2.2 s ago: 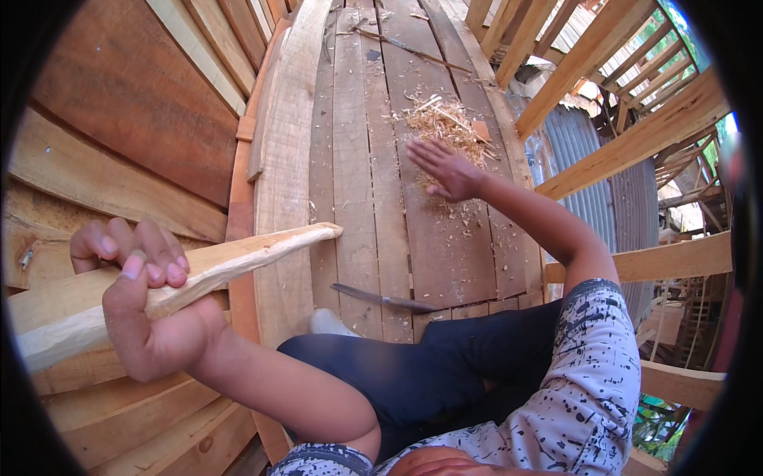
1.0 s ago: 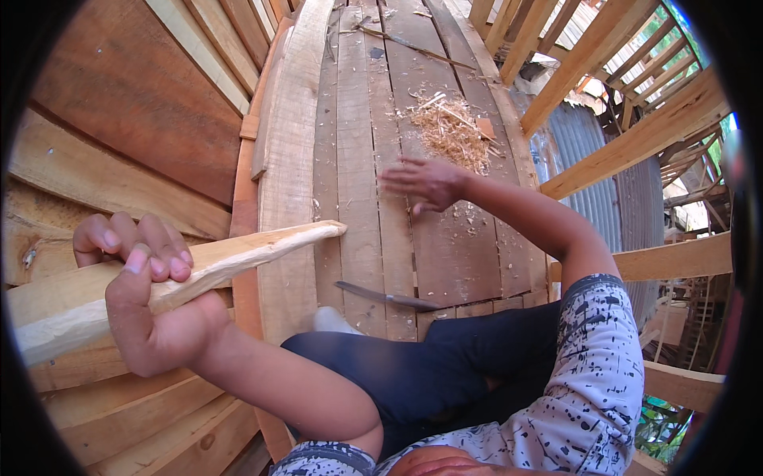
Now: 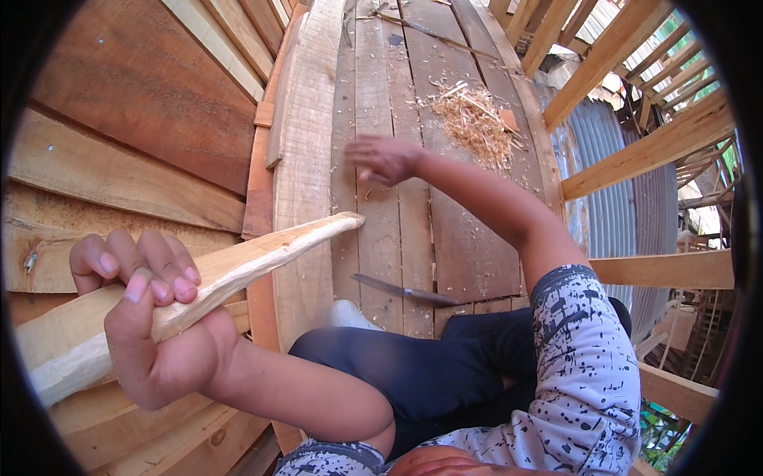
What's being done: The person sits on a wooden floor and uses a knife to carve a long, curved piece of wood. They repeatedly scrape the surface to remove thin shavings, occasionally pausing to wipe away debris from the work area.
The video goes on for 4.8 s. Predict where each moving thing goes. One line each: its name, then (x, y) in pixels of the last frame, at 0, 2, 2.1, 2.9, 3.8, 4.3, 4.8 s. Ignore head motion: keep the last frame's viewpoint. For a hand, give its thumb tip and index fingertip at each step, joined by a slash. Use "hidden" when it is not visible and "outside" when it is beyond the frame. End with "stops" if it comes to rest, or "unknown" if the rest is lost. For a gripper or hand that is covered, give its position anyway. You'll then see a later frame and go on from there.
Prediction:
long curved piece of wood: (215, 276) (218, 270) (216, 270) (138, 298) (279, 348) (337, 345) (287, 319)
dark-handled knife: (403, 292) (403, 292) (403, 292) (478, 198) (447, 189) (460, 181) (402, 181)
left hand: (134, 284)/(111, 260) (134, 260)/(112, 235) (133, 252)/(112, 231) (239, 246)/(197, 259) (384, 334)/(342, 309) (409, 348)/(383, 327) (343, 344)/(287, 307)
right hand: (360, 181)/(348, 162) (398, 149)/(409, 144) (400, 167)/(413, 165) (470, 208)/(472, 203) (442, 194)/(442, 207) (453, 191)/(453, 206) (436, 193)/(435, 203)

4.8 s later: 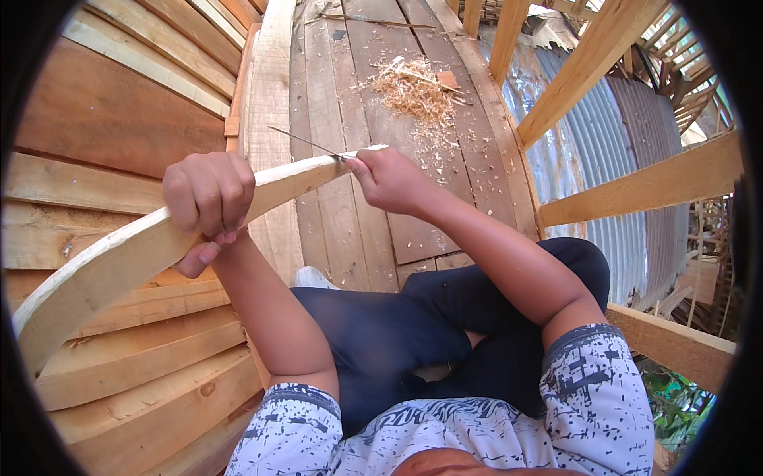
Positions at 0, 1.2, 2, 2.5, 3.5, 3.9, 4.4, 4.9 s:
long curved piece of wood: (185, 226) (181, 175) (180, 187) (181, 181) (177, 180) (180, 176) (171, 166) (186, 189)
dark-handled knife: (328, 152) (333, 139) (380, 149) (380, 142) (375, 147) (329, 140) (387, 153) (351, 146)
left hand: (218, 245)/(188, 222) (193, 183)/(178, 116) (187, 176)/(202, 171) (182, 162)/(198, 172) (177, 152)/(192, 163) (180, 145)/(196, 156) (171, 124)/(188, 133) (197, 164)/(217, 167)
right hand: (368, 158)/(377, 168) (369, 149)/(381, 164) (382, 153)/(396, 168) (397, 153)/(408, 165) (389, 155)/(400, 167) (371, 153)/(383, 166) (393, 155)/(400, 163) (380, 155)/(389, 166)

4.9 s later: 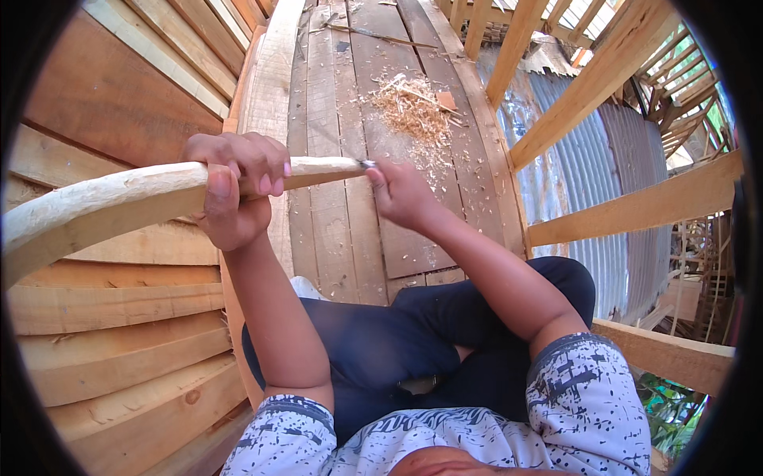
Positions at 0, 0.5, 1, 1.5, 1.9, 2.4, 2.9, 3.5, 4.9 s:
long curved piece of wood: (197, 188) (193, 187) (194, 186) (196, 180) (191, 185) (197, 175) (199, 176) (197, 175) (211, 173)
dark-handled knife: (358, 161) (341, 160) (380, 163) (386, 155) (363, 162) (380, 153) (346, 151) (361, 154) (387, 158)
left hand: (212, 164)/(231, 169) (196, 175)/(209, 182) (210, 169)/(220, 176) (195, 165)/(208, 175) (193, 167)/(209, 174) (192, 159)/(209, 164) (193, 156)/(208, 168) (193, 155)/(207, 163) (189, 153)/(203, 162)
right hand: (377, 171)/(384, 183) (368, 175)/(376, 188) (381, 169)/(389, 180) (387, 175)/(395, 187) (378, 172)/(386, 184) (390, 169)/(397, 179) (378, 167)/(385, 179) (383, 170)/(389, 177) (395, 172)/(401, 182)

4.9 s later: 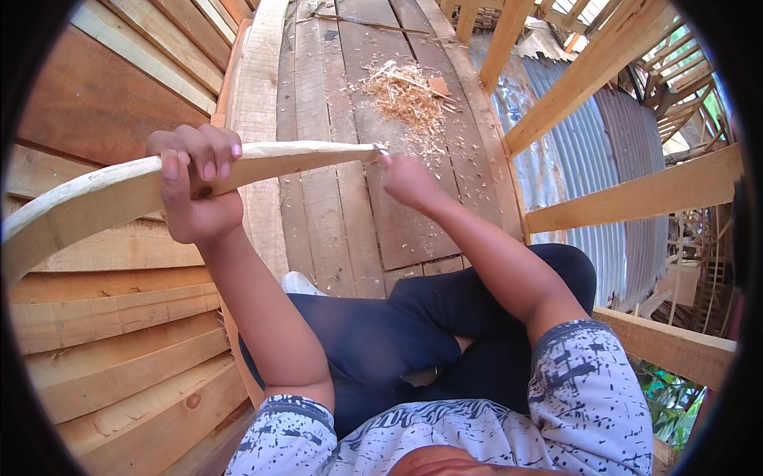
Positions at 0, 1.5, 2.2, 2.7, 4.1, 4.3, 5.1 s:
long curved piece of wood: (191, 176) (200, 164) (201, 173) (200, 173) (199, 168) (195, 176) (203, 205)
dark-handled knife: (378, 148) (374, 140) (365, 146) (358, 148) (392, 149) (434, 126) (472, 163)
left hand: (166, 158)/(182, 166) (168, 136)/(185, 161) (163, 138)/(184, 164) (166, 138)/(184, 165) (169, 139)/(185, 152) (156, 148)/(180, 169) (126, 196)/(148, 219)
right hand: (387, 161)/(393, 172) (379, 154)/(386, 169) (373, 156)/(380, 169) (374, 160)/(382, 168) (403, 160)/(413, 163) (450, 138)/(457, 136) (489, 162)/(484, 149)

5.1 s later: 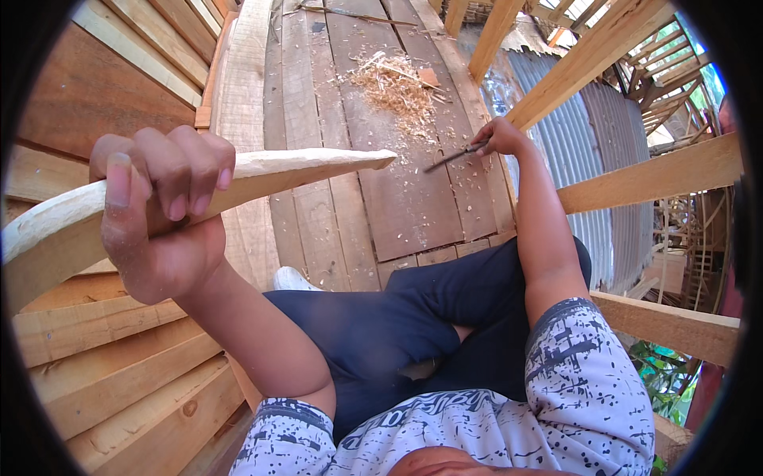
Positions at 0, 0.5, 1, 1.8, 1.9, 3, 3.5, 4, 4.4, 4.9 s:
long curved piece of wood: (203, 188) (202, 186) (213, 222) (279, 82) (280, 88) (334, 55) (332, 53) (318, 61) (335, 58) (311, 49)
dark-handled knife: (461, 154) (453, 157) (437, 120) (386, 82) (381, 85) (394, 68) (394, 69) (386, 74) (395, 69) (394, 77)
black smartphone: hidden hidden hidden outside outside (346, 469) stops
left hand: (115, 178)/(138, 206) (125, 173)/(147, 202) (161, 279)/(164, 263) (264, 431)/(228, 413) (268, 447)/(242, 433) (366, 470)/outside (356, 467)/outside (357, 474)/outside stops
right hand: (479, 153)/(473, 140) (471, 152)/(465, 139) (455, 131)/(457, 127) (341, 160)/(357, 144) (341, 158)/(355, 143) (360, 107)/(365, 93) (360, 106)/(368, 96) (352, 117)/(360, 104) (359, 106)/(361, 93) (357, 124)/(365, 123)

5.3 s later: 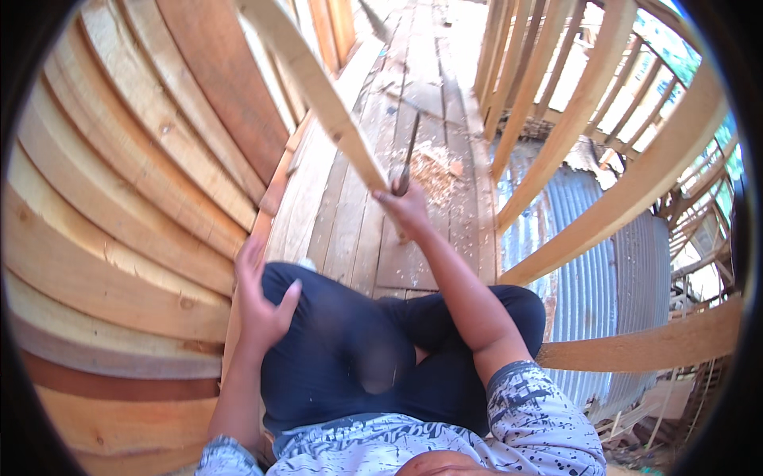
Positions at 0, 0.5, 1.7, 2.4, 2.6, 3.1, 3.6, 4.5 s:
long curved piece of wood: (320, 95) (298, 88) (292, 144) (304, 143) (299, 143) (292, 135) (302, 147) (294, 142)
dark-handled knife: (408, 161) (407, 175) (357, 192) (386, 205) (368, 198) (387, 215) (385, 200) (391, 208)
left hand: (296, 284)/(258, 239) (369, 147)/(366, 161) (321, 145)/(322, 157) (332, 148)/(329, 157) (327, 146)/(325, 156) (326, 137)/(326, 148) (328, 158)/(325, 162) (323, 135)/(311, 124)
right hand: (373, 195)/(393, 192) (410, 201)/(415, 203) (372, 203)/(376, 224) (391, 217)/(391, 224) (378, 213)/(379, 221) (386, 213)/(388, 225) (394, 208)/(394, 222) (395, 214)/(400, 229)

